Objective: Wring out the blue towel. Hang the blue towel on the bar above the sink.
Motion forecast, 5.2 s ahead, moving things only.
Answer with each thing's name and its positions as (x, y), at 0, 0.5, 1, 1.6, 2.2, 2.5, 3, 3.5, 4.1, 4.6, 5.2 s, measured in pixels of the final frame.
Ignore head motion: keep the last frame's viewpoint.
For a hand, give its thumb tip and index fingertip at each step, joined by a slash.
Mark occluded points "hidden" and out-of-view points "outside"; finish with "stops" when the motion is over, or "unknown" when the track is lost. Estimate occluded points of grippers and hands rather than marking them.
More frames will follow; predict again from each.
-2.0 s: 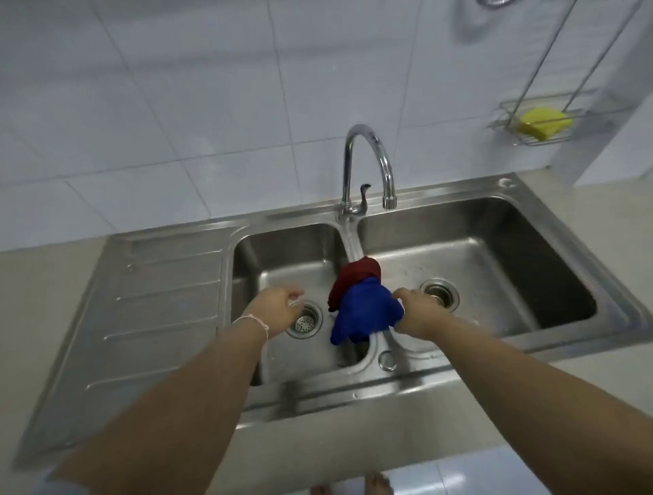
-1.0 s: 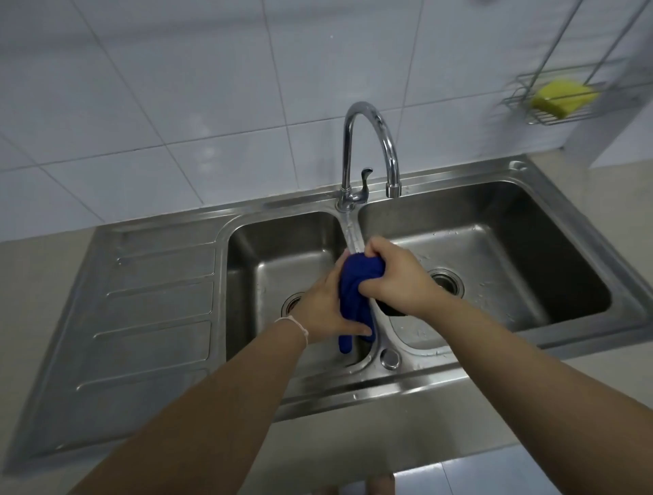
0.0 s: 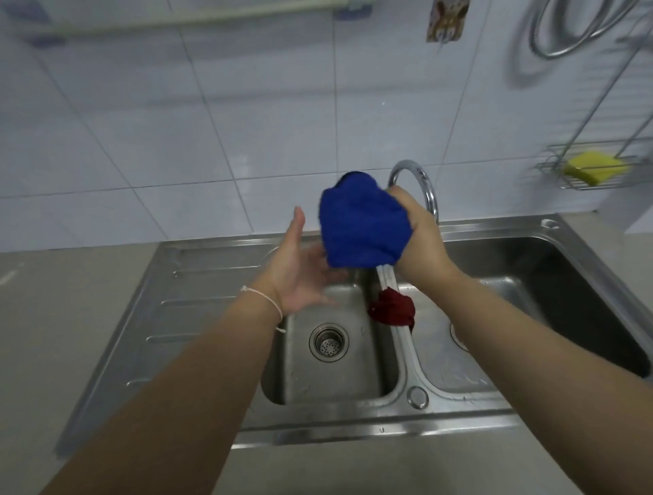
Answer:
blue towel: (363, 223) (341, 243) (327, 257) (326, 253) (324, 254) (328, 250) (321, 250) (323, 221) (330, 215) (323, 213) (295, 216)
left hand: (305, 211)/(354, 234) (311, 218)/(393, 241) (341, 277)/(335, 257) (327, 271)/(313, 249) (324, 268)/(310, 249) (331, 273)/(315, 248) (328, 275)/(320, 241) (321, 197)/(330, 187) (327, 174)/(312, 151) (284, 142)/(285, 127) (296, 124)/(301, 126)
right hand: (374, 226)/(367, 207) (344, 205)/(315, 187) (337, 230)/(318, 213) (346, 235)/(336, 220) (344, 238)/(335, 223) (344, 242)/(333, 220) (338, 254)/(321, 221) (331, 174)/(331, 173) (305, 125)/(335, 171) (331, 140)/(317, 126) (323, 72)/(317, 77)

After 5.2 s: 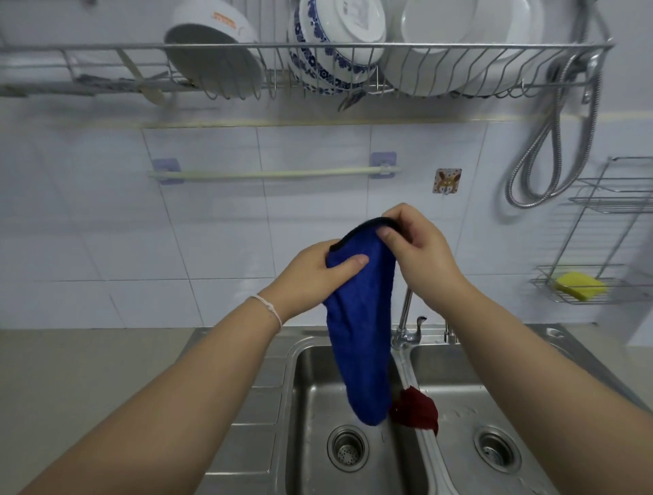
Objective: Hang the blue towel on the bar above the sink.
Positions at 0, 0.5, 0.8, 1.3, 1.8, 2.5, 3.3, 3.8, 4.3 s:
blue towel: (362, 316) (362, 315) (368, 284) (391, 334) (349, 322) (352, 342) (262, 249) (247, 215) (254, 233)
left hand: (364, 256)/(364, 256) (321, 289)/(293, 290) (308, 299)/(304, 294) (375, 217)/(365, 245) (306, 245)/(315, 239) (263, 296)/(267, 302) (174, 167)/(172, 177) (183, 164)/(183, 158) (208, 164)/(200, 185)
right hand: (382, 228)/(380, 232) (409, 230)/(408, 228) (442, 180)/(439, 183) (371, 266)/(383, 246) (413, 252)/(406, 253) (388, 290)/(392, 292) (296, 155)/(301, 172) (269, 160)/(264, 145) (261, 165)/(273, 184)

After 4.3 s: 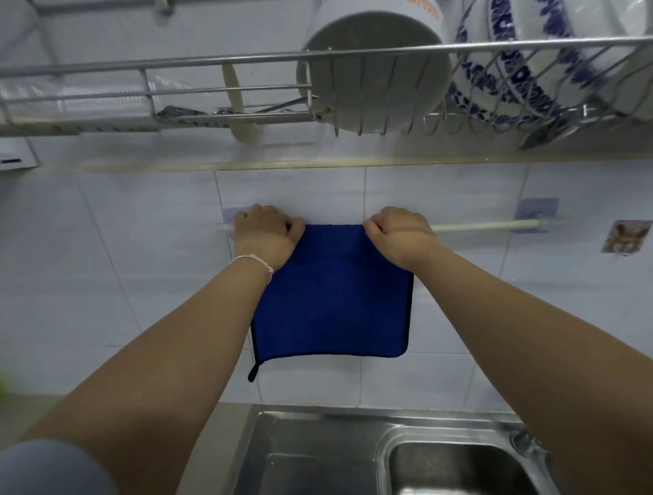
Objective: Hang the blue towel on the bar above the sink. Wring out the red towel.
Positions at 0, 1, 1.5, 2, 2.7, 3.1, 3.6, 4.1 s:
blue towel: (335, 293) (331, 286) (323, 272) (326, 278) (325, 269) stops
left hand: (297, 215)/(283, 241) (246, 258)/(253, 266) (238, 216)/(223, 217) (238, 232)/(243, 238) (276, 267)/(272, 259) (459, 439)/(450, 408) outside outside/(595, 486)
right hand: (369, 218)/(382, 242) (410, 247)/(406, 256) (404, 217)/(424, 221) (416, 234)/(417, 237) (451, 257)/(450, 253) (544, 483)/(536, 478) outside outside

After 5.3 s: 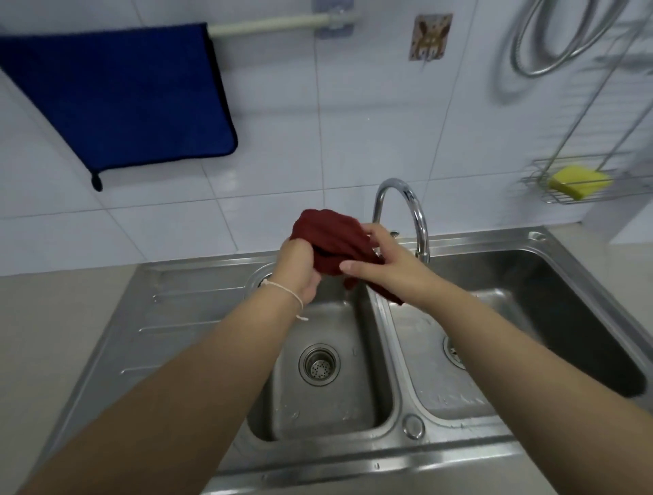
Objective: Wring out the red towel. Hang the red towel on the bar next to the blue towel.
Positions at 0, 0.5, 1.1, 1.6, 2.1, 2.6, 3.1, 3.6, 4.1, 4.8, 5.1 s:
red towel: (335, 243) (313, 198) (257, 95) (278, 138) (289, 166) (283, 175) (288, 181) (286, 176) (275, 147) (272, 129) (296, 156)
left hand: (327, 232)/(334, 230) (286, 178)/(328, 210) (286, 118)/(316, 144) (306, 186)/(290, 169) (280, 173)/(282, 170) (277, 178)/(275, 169) (278, 183)/(278, 173) (279, 179)/(277, 168) (281, 143)/(291, 161) (267, 99)/(277, 111) (294, 105)/(280, 62)
right hand: (343, 268)/(347, 241) (325, 198)/(313, 185) (278, 102)/(273, 84) (295, 140)/(305, 138) (309, 175)/(312, 185) (305, 194)/(305, 201) (310, 204)/(308, 209) (308, 199)/(306, 203) (295, 166)/(294, 153) (330, 60)/(329, 61) (273, 71)/(253, 62)

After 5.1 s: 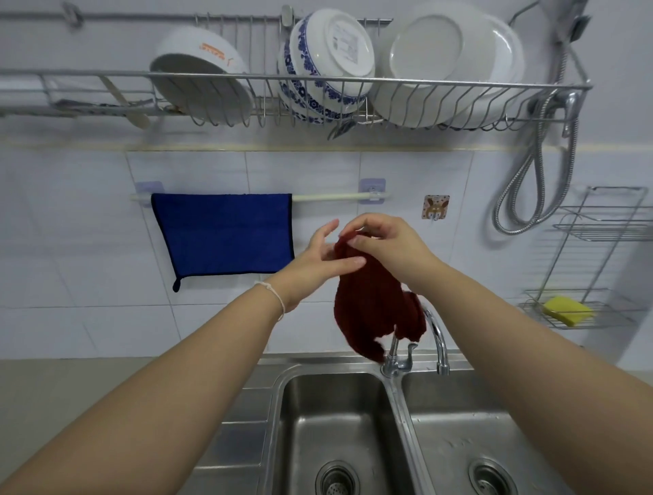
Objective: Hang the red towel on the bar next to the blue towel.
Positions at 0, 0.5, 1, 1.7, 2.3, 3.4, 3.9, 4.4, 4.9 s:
red towel: (372, 296) (346, 303) (352, 283) (342, 293) (322, 224) (315, 227) (317, 227) (318, 226) (312, 232)
left hand: (364, 261)/(350, 231) (335, 248)/(338, 261) (317, 242)/(316, 254) (291, 242)/(285, 252) (259, 172)/(253, 170) (271, 193)/(274, 205) (266, 207)/(272, 193) (275, 212)/(258, 198) (256, 195)/(257, 202)
right hand: (352, 241)/(342, 237) (390, 270)/(400, 270) (418, 224)/(424, 225) (410, 252)/(408, 251) (380, 184)/(376, 177) (341, 187)/(358, 204) (350, 181)/(358, 188) (376, 199)/(381, 198) (361, 212)/(362, 214)

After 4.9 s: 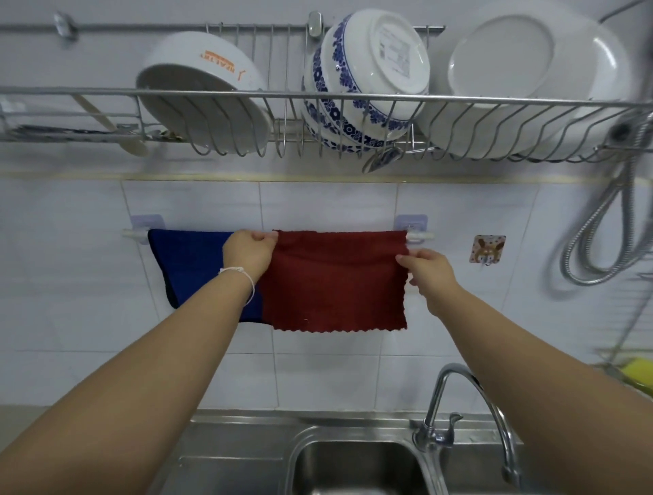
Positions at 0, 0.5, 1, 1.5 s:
red towel: (338, 281) (340, 266) (334, 269) (334, 267)
left hand: (271, 233)/(271, 240) (271, 219)/(261, 219) (270, 221)/(272, 224) (259, 248)/(263, 226)
right hand: (400, 257)/(402, 262) (414, 227)/(425, 226) (393, 237)/(393, 228) (411, 247)/(399, 229)

